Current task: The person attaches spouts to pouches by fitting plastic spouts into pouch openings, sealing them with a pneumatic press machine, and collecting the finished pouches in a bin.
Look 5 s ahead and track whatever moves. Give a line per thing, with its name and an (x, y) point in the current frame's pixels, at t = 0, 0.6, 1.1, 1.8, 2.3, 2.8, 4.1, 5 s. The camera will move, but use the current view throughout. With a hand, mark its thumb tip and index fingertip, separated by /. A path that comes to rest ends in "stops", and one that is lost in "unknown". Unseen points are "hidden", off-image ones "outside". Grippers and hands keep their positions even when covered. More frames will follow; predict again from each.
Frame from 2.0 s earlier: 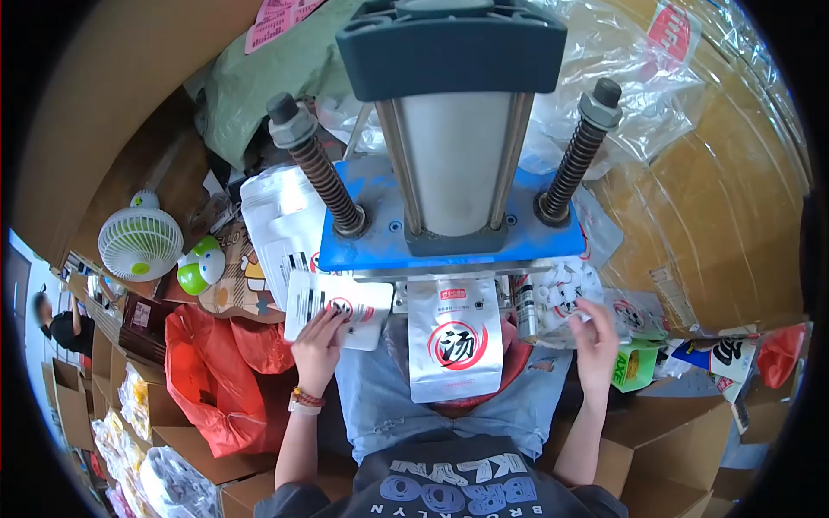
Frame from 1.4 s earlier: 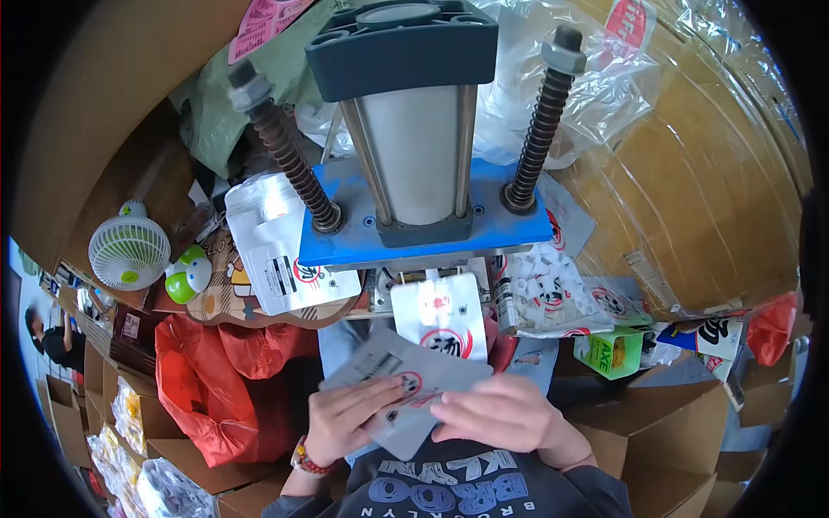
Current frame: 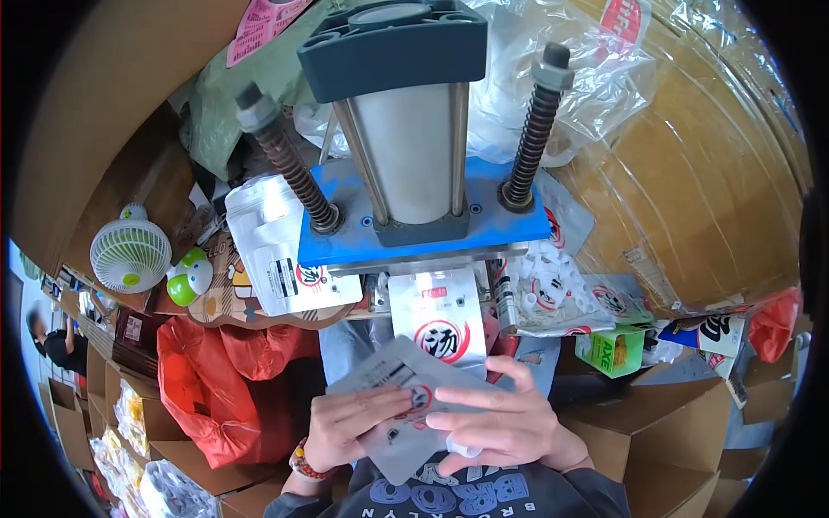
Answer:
silver printed pouch: (408, 404) (437, 332) (433, 336) hidden hidden hidden hidden hidden
silver printed pouch: (308, 273) (308, 273) (330, 328) (433, 352) (438, 333) (438, 333) hidden hidden
silver printed pouch: hidden hidden (298, 275) (298, 275) (307, 278) (368, 373) (434, 338) hidden
silver printed pouch: hidden hidden hidden hidden hidden (301, 277) (335, 340) (437, 337)
white plastic spout: hidden hidden (519, 356) (429, 273) hidden hidden hidden hidden
left hand: (388, 406)/(404, 392) (426, 327)/(425, 313) (323, 350)/(329, 332) (424, 338)/(431, 333) (341, 323)/(314, 284) (354, 390)/(370, 373) (328, 362)/(333, 342) (416, 320)/(412, 305)
right hand: (434, 456)/(441, 416) (513, 318)/(522, 306) (495, 376)/(515, 346) (519, 345)/(539, 305) (521, 336)/(526, 317) (437, 404)/(426, 382) (468, 382)/(482, 358) (528, 299)/(533, 276)

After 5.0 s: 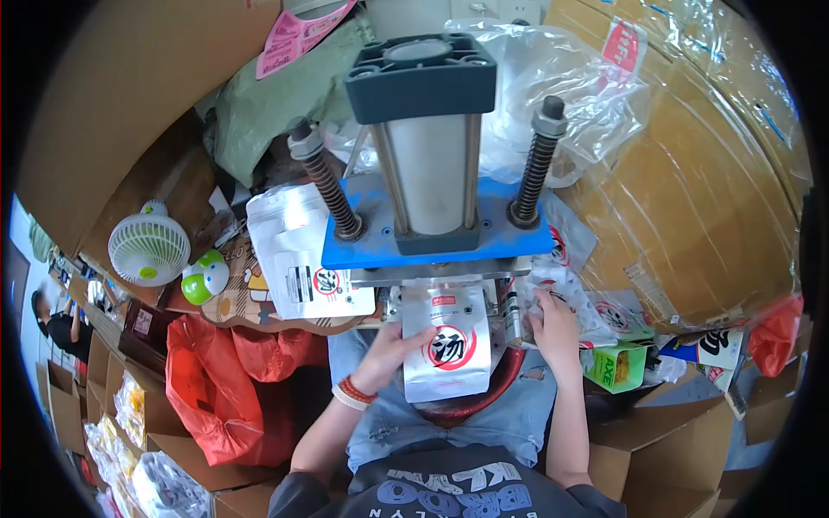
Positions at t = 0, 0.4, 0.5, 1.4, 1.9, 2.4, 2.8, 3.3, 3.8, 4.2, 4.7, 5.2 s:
silver printed pouch: (323, 281) (343, 324) (348, 338) (446, 343) (447, 343) (447, 343) hidden hidden hidden hidden hidden hidden
silver printed pouch: hidden (316, 279) (316, 279) (316, 279) (333, 324) (418, 395) (446, 341) (445, 336) (445, 336) hidden hidden hidden
silver printed pouch: hidden hidden hidden hidden (315, 278) (315, 278) (315, 278) (336, 309) (395, 414) (443, 347) (442, 338) (442, 338)
silver printed pouch: hidden hidden hidden hidden hidden hidden hidden hidden (316, 280) (316, 280) (320, 285) (381, 385)
white plastic spout: hidden (546, 326) (515, 355) hidden hidden (445, 306) hidden hidden hidden hidden hidden hidden
white plastic spout: hidden hidden hidden hidden hidden hidden hidden hidden hidden hidden (535, 338) (435, 430)
left hand: (426, 328)/(423, 315) (335, 345)/(339, 334) (336, 356)/(343, 343) (433, 333)/(438, 328) (325, 346)/(330, 332) (405, 396)/(421, 382) (429, 330)/(436, 327) (342, 332)/(330, 307) (381, 411)/(389, 395) (431, 335)/(436, 332) (360, 326)/(333, 290) (369, 396)/(385, 382)
right hand: (534, 314)/(539, 292) (531, 340)/(544, 321) (500, 364)/(511, 342) (540, 317)/(542, 300) (554, 321)/(563, 303) (449, 416)/(465, 392) (545, 311)/(564, 285) (539, 348)/(545, 327) (449, 450)/(443, 433) (537, 337)/(558, 297) (531, 345)/(531, 335) (437, 430)/(438, 411)

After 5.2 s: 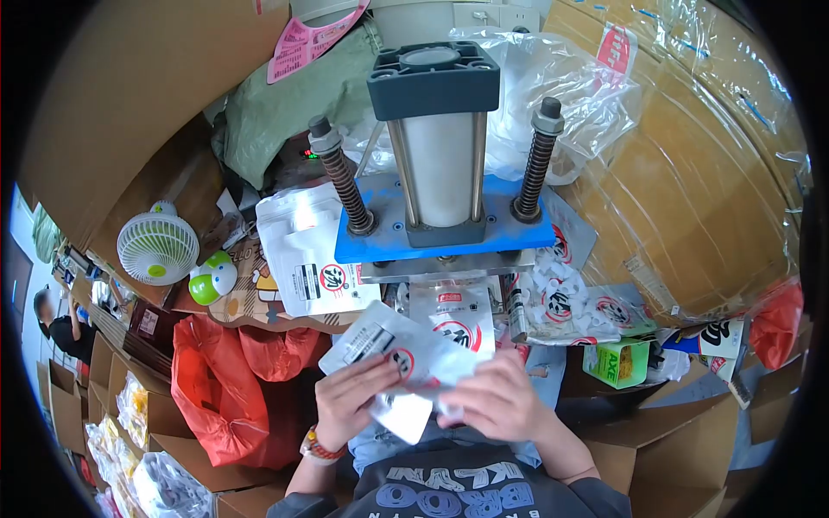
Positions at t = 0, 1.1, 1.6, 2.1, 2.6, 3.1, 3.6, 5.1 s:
silver printed pouch: (395, 366) (454, 329) (454, 329) hidden hidden hidden hidden hidden
silver printed pouch: (326, 278) (346, 317) (423, 399) (454, 338) (456, 335) (456, 335) hidden hidden
silver printed pouch: hidden (326, 276) (326, 276) (326, 276) (345, 316) (422, 394) (451, 338) hidden
silver printed pouch: hidden hidden hidden hidden (325, 276) (325, 276) (325, 276) (451, 337)
white plastic spout: (448, 409) hidden (452, 285) hidden hidden hidden hidden hidden
white plastic spout: hidden (542, 329) hidden hidden hidden (456, 292) hidden hidden
left hand: (379, 388)/(396, 372) (342, 340)/(346, 325) (406, 402)/(421, 386) (439, 324)/(446, 320) (344, 341)/(344, 327) (417, 400)/(422, 389) (437, 323)/(442, 320) (431, 317)/(432, 312)
right hand: (446, 418)/(449, 396) (541, 344)/(536, 324) (471, 428)/(463, 416) (542, 303)/(549, 289) (533, 347)/(543, 323) (456, 412)/(460, 367) (537, 306)/(541, 299) (536, 326)/(544, 319)

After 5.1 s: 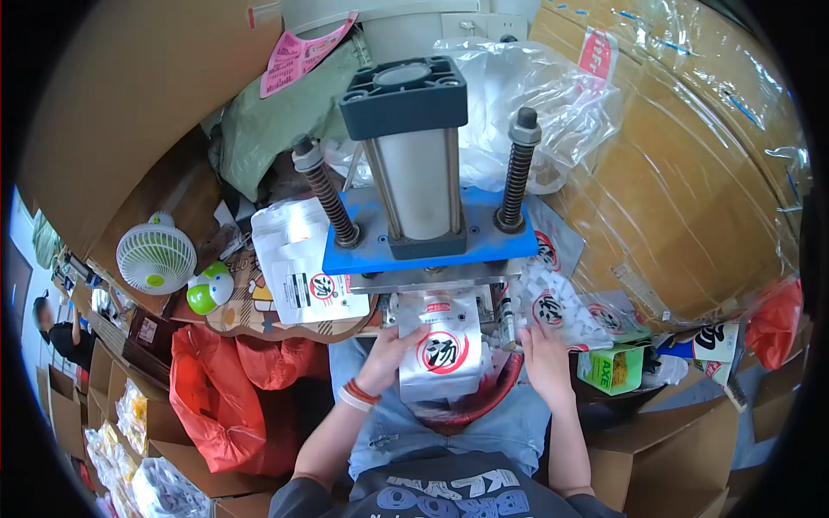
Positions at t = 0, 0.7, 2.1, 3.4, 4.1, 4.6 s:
silver printed pouch: (439, 346) (438, 321) hidden hidden hidden hidden
silver printed pouch: (319, 286) (371, 361) (441, 346) hidden hidden hidden
silver printed pouch: hidden (318, 287) (361, 348) (439, 345) hidden hidden
silver printed pouch: hidden hidden (315, 285) (333, 326) (437, 354) (439, 345)
white plastic spout: hidden hidden hidden (525, 347) (435, 288) hidden
left hand: (420, 326)/(422, 322) (354, 384)/(370, 366) (348, 370)/(360, 353) (326, 354)/(330, 339) (423, 335)/(430, 334) (358, 333)/(332, 295)
right hand: (526, 334)/(534, 327) (438, 398)/(436, 370) (468, 383)/(482, 357) (518, 351)/(536, 337) (532, 333)/(539, 308) (522, 341)/(529, 326)

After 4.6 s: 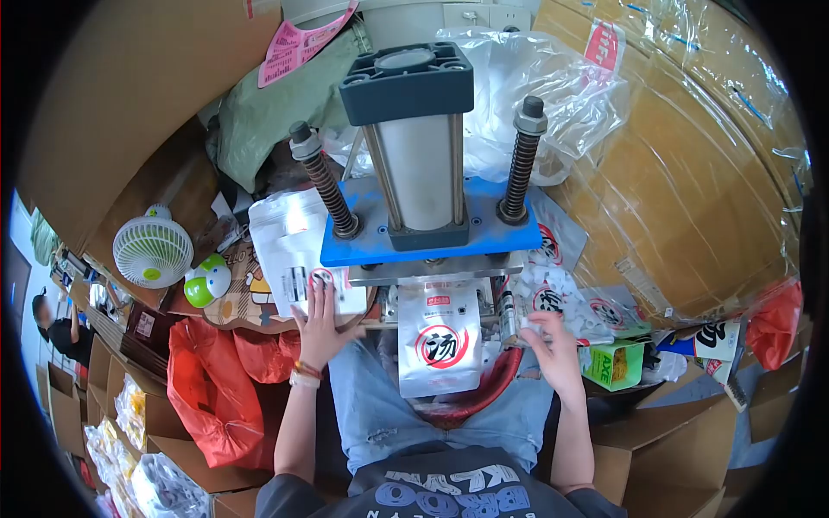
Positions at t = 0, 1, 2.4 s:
silver printed pouch: (317, 282) (437, 348) hidden
silver printed pouch: hidden (314, 277) (442, 354)
white plastic spout: (532, 329) (436, 281) hidden
left hand: (356, 326)/(331, 287) (427, 333)/(432, 329) (429, 349)/(432, 346)
right hand: (523, 335)/(530, 320) (509, 331)/(522, 296) (488, 349)/(503, 306)

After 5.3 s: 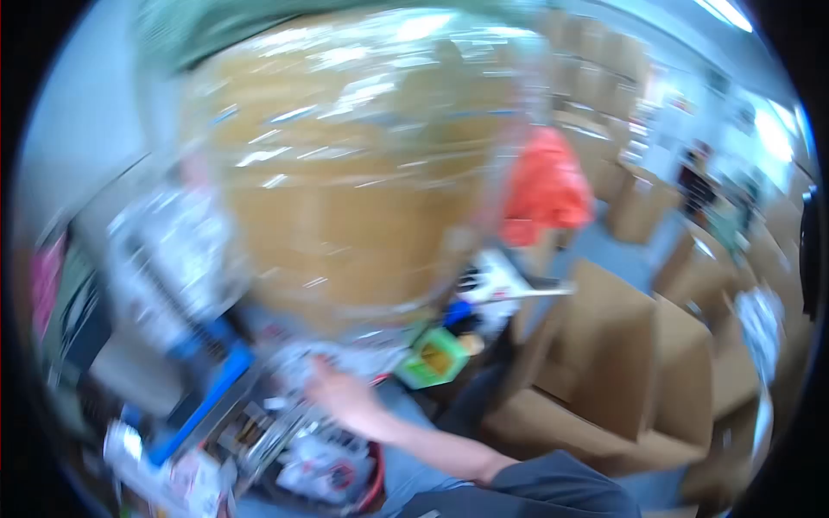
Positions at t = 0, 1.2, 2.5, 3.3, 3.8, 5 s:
bunch of spouted pouches: hidden outside outside outside outside (322, 517)

